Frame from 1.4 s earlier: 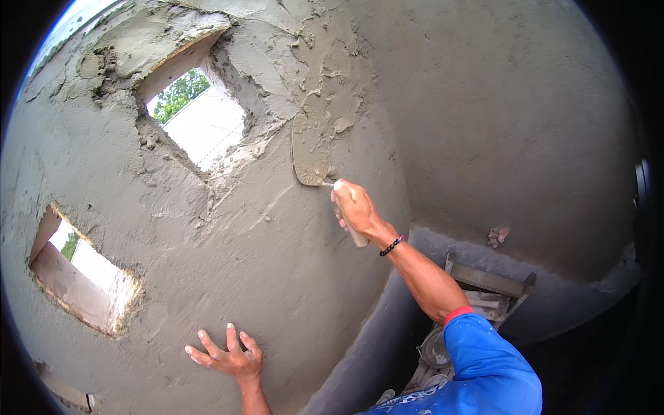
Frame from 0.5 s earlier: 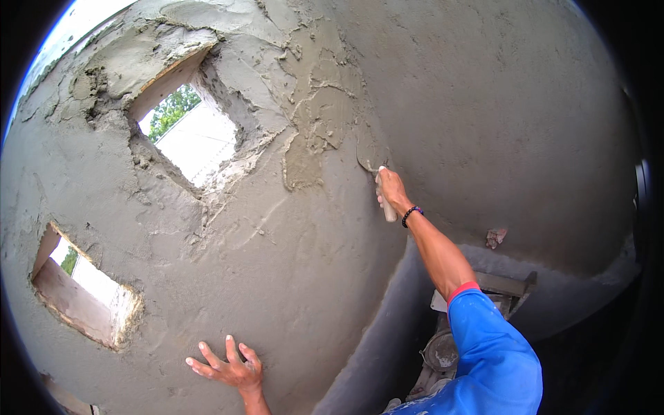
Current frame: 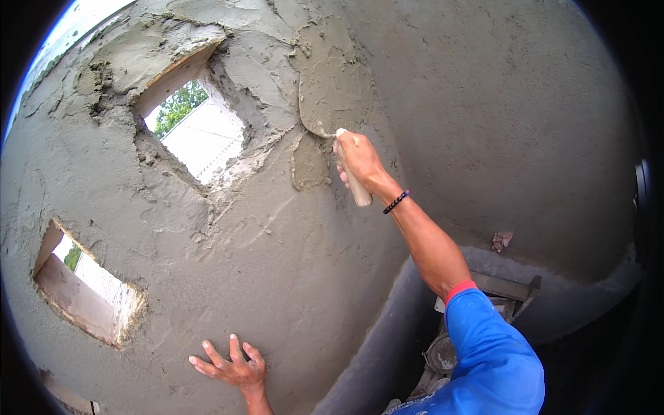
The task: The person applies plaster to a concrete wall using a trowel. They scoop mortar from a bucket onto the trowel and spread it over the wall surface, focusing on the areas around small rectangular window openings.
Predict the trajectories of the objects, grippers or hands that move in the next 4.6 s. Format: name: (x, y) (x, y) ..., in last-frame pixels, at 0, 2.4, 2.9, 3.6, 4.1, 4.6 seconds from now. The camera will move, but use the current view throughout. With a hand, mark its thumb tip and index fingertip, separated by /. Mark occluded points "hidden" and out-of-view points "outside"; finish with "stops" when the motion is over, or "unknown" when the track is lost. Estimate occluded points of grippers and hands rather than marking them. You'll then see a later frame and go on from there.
wooden-handled masonry trowel: (333, 136) (459, 370) (448, 370) (464, 304) (520, 100) (242, 57)
right hand: (341, 138)/(342, 155) (458, 371)/(462, 371) (444, 373)/(445, 374) (461, 310)/(461, 303) (483, 99)/(496, 92) (231, 73)/(252, 64)

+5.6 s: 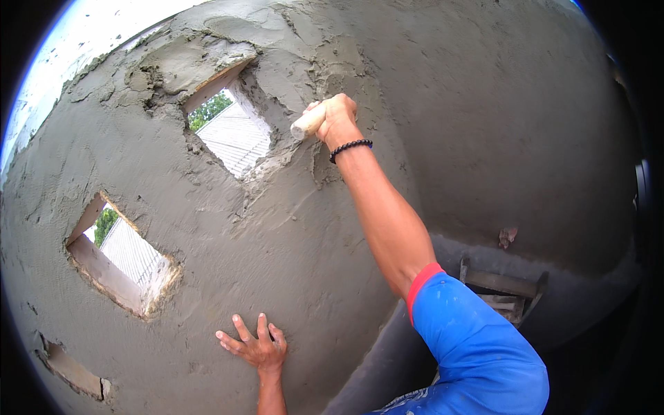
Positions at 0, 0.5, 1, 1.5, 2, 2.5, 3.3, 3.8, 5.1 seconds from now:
wooden-handled masonry trowel: (324, 103) (262, 94) (373, 126) (327, 143) (367, 225) (291, 104) (330, 92) (328, 169) (376, 120)
right hand: (332, 99)/(324, 99) (279, 67)/(273, 77) (376, 122)/(366, 130) (333, 143)/(329, 156) (368, 220)/(368, 228) (299, 89)/(293, 99) (336, 86)/(330, 94) (333, 168)/(343, 172) (379, 121)/(383, 128)

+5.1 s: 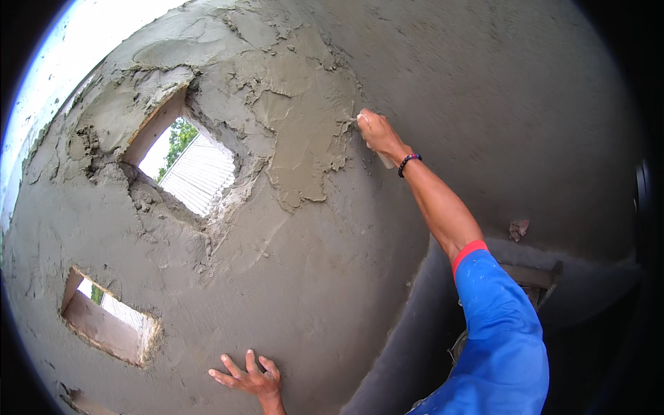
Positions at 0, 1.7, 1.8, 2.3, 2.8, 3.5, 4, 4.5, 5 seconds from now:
wooden-handled masonry trowel: (355, 119) (485, 345) (498, 362) (492, 354) (475, 358) (477, 345) (500, 129) (304, 24) (326, 23)
left hand: (257, 361)/(246, 354) (274, 368)/(261, 360) (334, 387)/(333, 375) (324, 369)/(302, 362) (319, 364)/(302, 356) (308, 375)/(290, 370) (266, 380)/(240, 377) (273, 373)/(254, 368) (265, 376)/(248, 369)
right hand: (359, 121)/(365, 127) (481, 349)/(484, 350) (493, 369)/(499, 366) (491, 358)/(494, 357) (472, 361)/(477, 359) (474, 351)/(474, 348) (490, 142)/(488, 130) (276, 42)/(301, 28) (323, 25)/(317, 33)

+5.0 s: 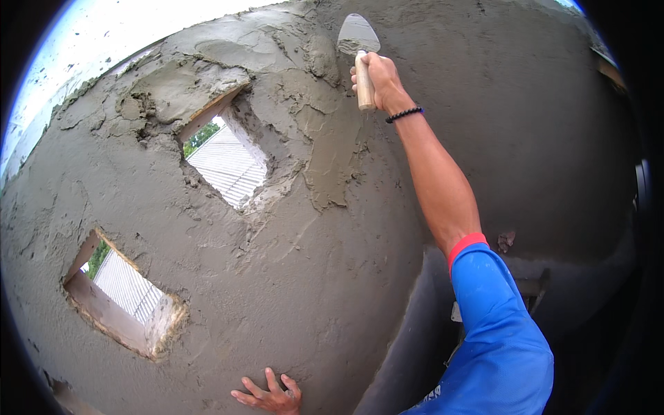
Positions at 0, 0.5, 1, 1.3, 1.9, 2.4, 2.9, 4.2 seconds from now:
wooden-handled masonry trowel: (361, 55) (327, 76) (292, 118) (344, 161) (373, 126) (322, 116) (378, 136) (380, 230)
right hand: (359, 56)/(352, 62) (330, 72)/(322, 77) (293, 117)/(294, 132) (349, 157)/(352, 171) (374, 122)/(375, 134) (329, 116)/(332, 130) (382, 134)/(383, 146) (384, 230)/(384, 241)

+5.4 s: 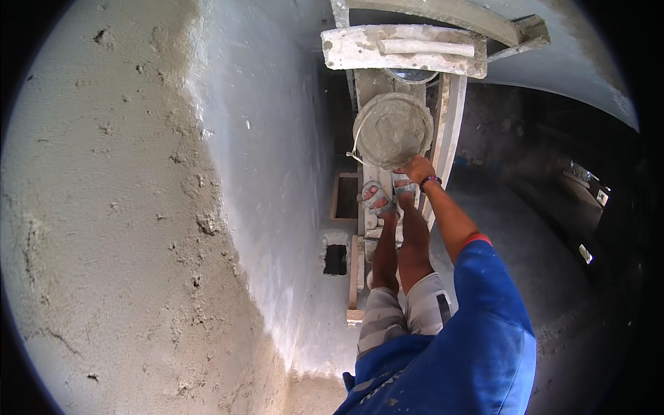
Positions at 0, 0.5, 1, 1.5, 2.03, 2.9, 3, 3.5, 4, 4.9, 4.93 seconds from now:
wooden-handled masonry trowel: (403, 164) (388, 161) (404, 160) hidden hidden hidden hidden hidden hidden hidden hidden
right hand: (403, 167)/(409, 164) (382, 164)/(385, 162) (400, 167)/(400, 163) unknown

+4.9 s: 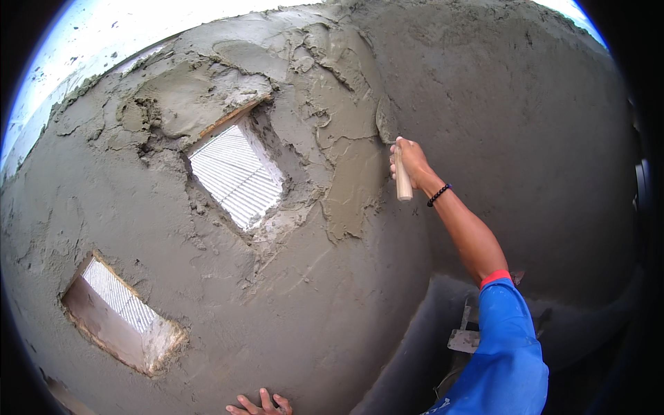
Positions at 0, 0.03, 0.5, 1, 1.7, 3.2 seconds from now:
wooden-handled masonry trowel: (394, 144) (389, 137) (317, 112) (377, 64) (388, 104) (381, 196)
right hand: (397, 142)/(394, 153) (392, 132)/(389, 143) (324, 110)/(330, 127) (379, 60)/(375, 69) (389, 99)/(390, 111) (386, 196)/(390, 207)

